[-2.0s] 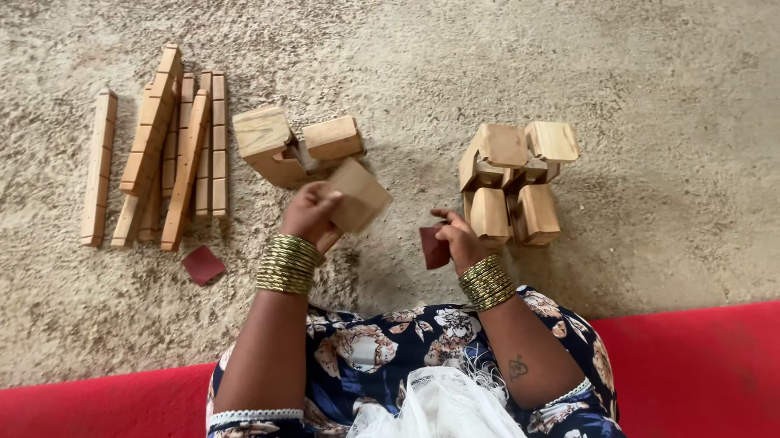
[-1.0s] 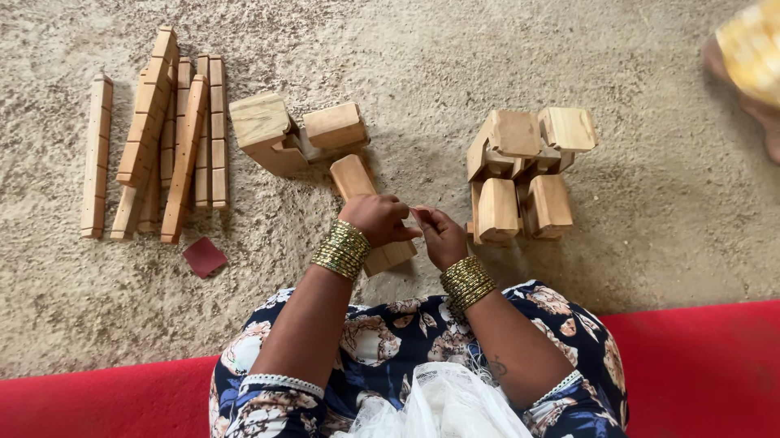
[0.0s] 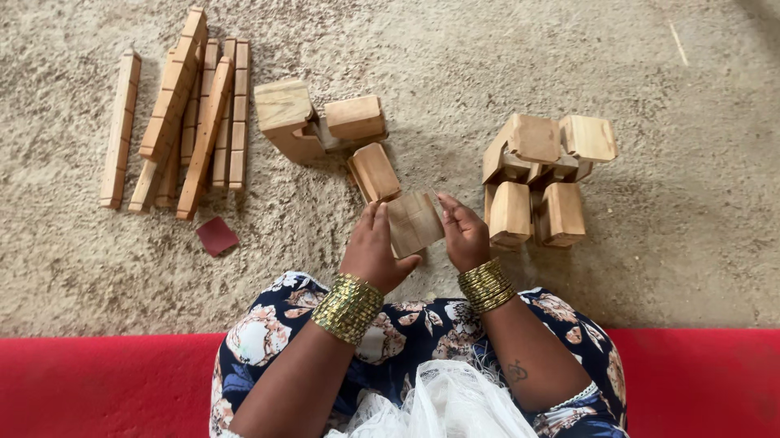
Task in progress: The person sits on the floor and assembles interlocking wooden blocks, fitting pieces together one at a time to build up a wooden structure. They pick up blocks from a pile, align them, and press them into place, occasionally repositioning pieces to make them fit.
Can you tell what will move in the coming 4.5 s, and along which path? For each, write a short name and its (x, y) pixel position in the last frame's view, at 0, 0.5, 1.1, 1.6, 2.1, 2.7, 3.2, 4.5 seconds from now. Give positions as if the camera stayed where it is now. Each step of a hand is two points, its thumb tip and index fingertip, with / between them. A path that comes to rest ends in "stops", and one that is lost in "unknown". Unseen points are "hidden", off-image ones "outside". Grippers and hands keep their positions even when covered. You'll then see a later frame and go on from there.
wooden toy truck: (395, 204) (398, 202) (410, 192) stops
piece of red sandpaper: (439, 207) (433, 207) (415, 220) (450, 185) (412, 203) (404, 211) (408, 227) (439, 203)
left hand: (417, 260)/(379, 203) (427, 265)/(396, 213) (416, 257)/(401, 206) (411, 257)/(402, 199) (412, 263)/(398, 206) (406, 261)/(395, 214) (404, 261)/(392, 211) (405, 260)/(400, 206)
right hand: (446, 212)/(440, 197) (437, 229)/(431, 204) (417, 243)/(412, 219) (452, 201)/(449, 187) (411, 213)/(408, 201) (405, 226)/(401, 215) (422, 234)/(406, 225) (440, 209)/(448, 181)

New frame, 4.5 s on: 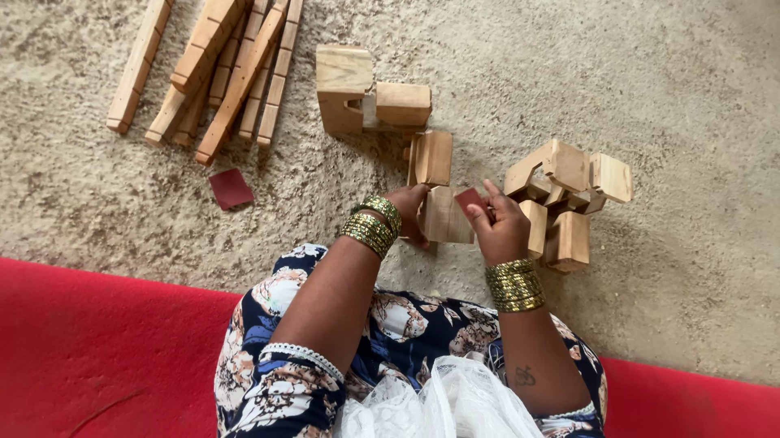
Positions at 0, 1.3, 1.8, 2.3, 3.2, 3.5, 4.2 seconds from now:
piece of red sandpaper: (472, 203) (450, 217) (440, 185) (445, 186) (440, 213) (444, 210) (449, 224)
right hand: (472, 209)/(485, 183) (465, 232)/(443, 215) (444, 199)/(437, 189) (448, 200)/(436, 190) (466, 236)/(438, 209) (465, 233)/(439, 207) (464, 240)/(441, 218)

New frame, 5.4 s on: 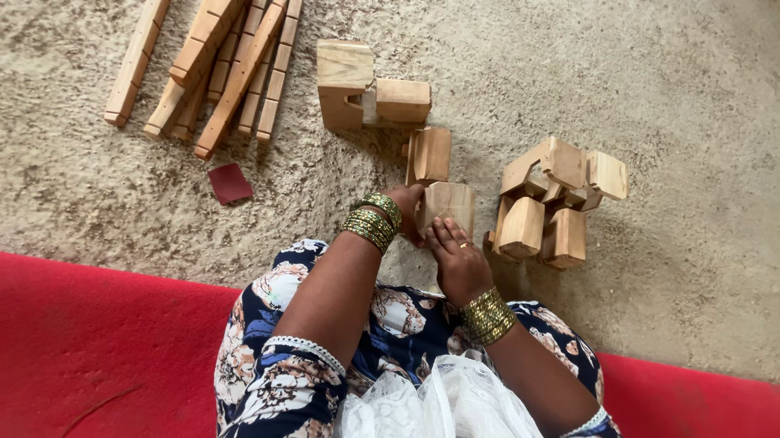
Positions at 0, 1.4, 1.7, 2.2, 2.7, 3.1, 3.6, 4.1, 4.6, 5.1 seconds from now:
piece of red sandpaper: hidden hidden (453, 202) (455, 228) (457, 211) (453, 208) (459, 196) (446, 196) (462, 215) hidden
left hand: (419, 249)/(417, 202) (430, 255)/(436, 174) (432, 253)/(435, 177) (427, 251)/(434, 174) (427, 250)/(430, 176) (425, 250)/(426, 176) (428, 250)/(431, 176) (426, 252)/(425, 178) (440, 239)/(429, 168) (415, 253)/(425, 171)
right hand: (445, 250)/(428, 230) (459, 253)/(437, 227) (464, 219)/(447, 200) (464, 254)/(449, 229) (468, 233)/(450, 211) (464, 230)/(448, 206) (464, 219)/(451, 194) (457, 214)/(439, 195) (462, 227)/(458, 208) (439, 233)/(434, 215)

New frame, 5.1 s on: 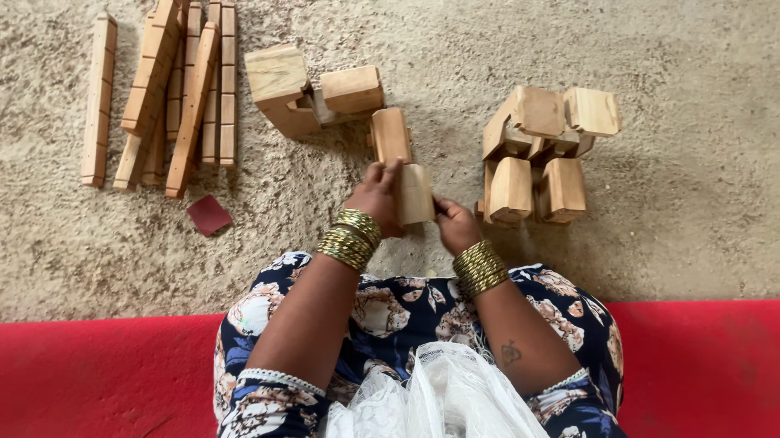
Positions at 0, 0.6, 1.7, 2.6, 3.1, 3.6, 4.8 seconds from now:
wooden toy truck: (400, 168) (387, 166) stops
left hand: (407, 239)/(399, 155) (398, 238)/(367, 156) (402, 231)/(370, 158) (403, 229)/(370, 158) (399, 228)/(369, 160) stops
right hand: (434, 211)/(426, 194) (420, 209)/(411, 186) (417, 200)/(415, 185) (419, 225)/(423, 193) (415, 213)/(409, 194) (413, 215)/(404, 194) (419, 210)/(409, 190)

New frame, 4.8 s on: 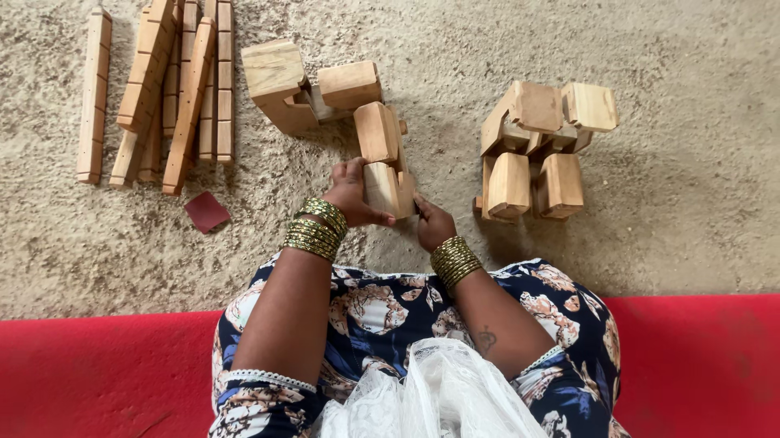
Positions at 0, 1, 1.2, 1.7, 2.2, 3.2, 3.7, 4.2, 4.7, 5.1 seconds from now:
wooden toy truck: (384, 163) (385, 162) (386, 162) (390, 162) (390, 162) (418, 162) (401, 156) stops
piece of red sandpaper: hidden hidden hidden (412, 197) (414, 210) hidden hidden hidden (436, 176) (439, 177)
left hand: (392, 227)/(363, 157) (398, 225)/(366, 157) (399, 226)/(367, 154) (407, 225)/(371, 156) (405, 225)/(374, 157) (390, 121)/(390, 110) (359, 112)/(365, 107) stops
right hand: (416, 208)/(406, 188) (414, 213)/(406, 199) (404, 211)/(406, 194) (416, 213)/(408, 193) (422, 225)/(410, 201) (436, 214)/(427, 191) (431, 203)/(420, 203) (439, 208)/(429, 204) (458, 186)/(439, 177) (438, 197)/(429, 186)

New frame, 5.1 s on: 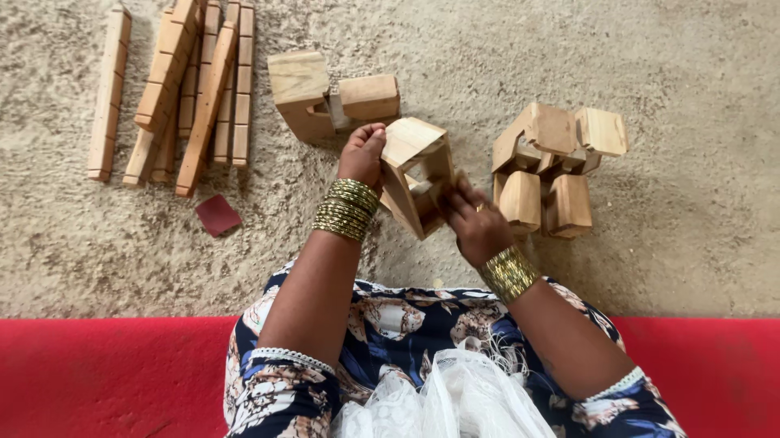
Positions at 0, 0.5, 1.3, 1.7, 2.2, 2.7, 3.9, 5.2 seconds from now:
wooden toy truck: (417, 174) (413, 176) (418, 173) (416, 168) (419, 173) (421, 175) (411, 219) (394, 208)
piece of red sandpaper: (453, 191) (451, 149) (416, 219) (410, 172) (427, 221) (436, 227) (455, 187) (405, 196)
left hand: (381, 125)/(384, 123) (381, 128)/(386, 124) (383, 124)/(386, 121) (382, 126)/(386, 122) (386, 127)/(388, 122) (388, 130)/(390, 126) (428, 225)/(422, 215) (399, 200)/(395, 192)
right hand: (452, 211)/(443, 199) (459, 184)/(441, 162) (428, 245)/(401, 222) (406, 202)/(401, 183) (441, 251)/(420, 234) (446, 258)/(422, 239) (449, 205)/(446, 189) (405, 213)/(395, 197)

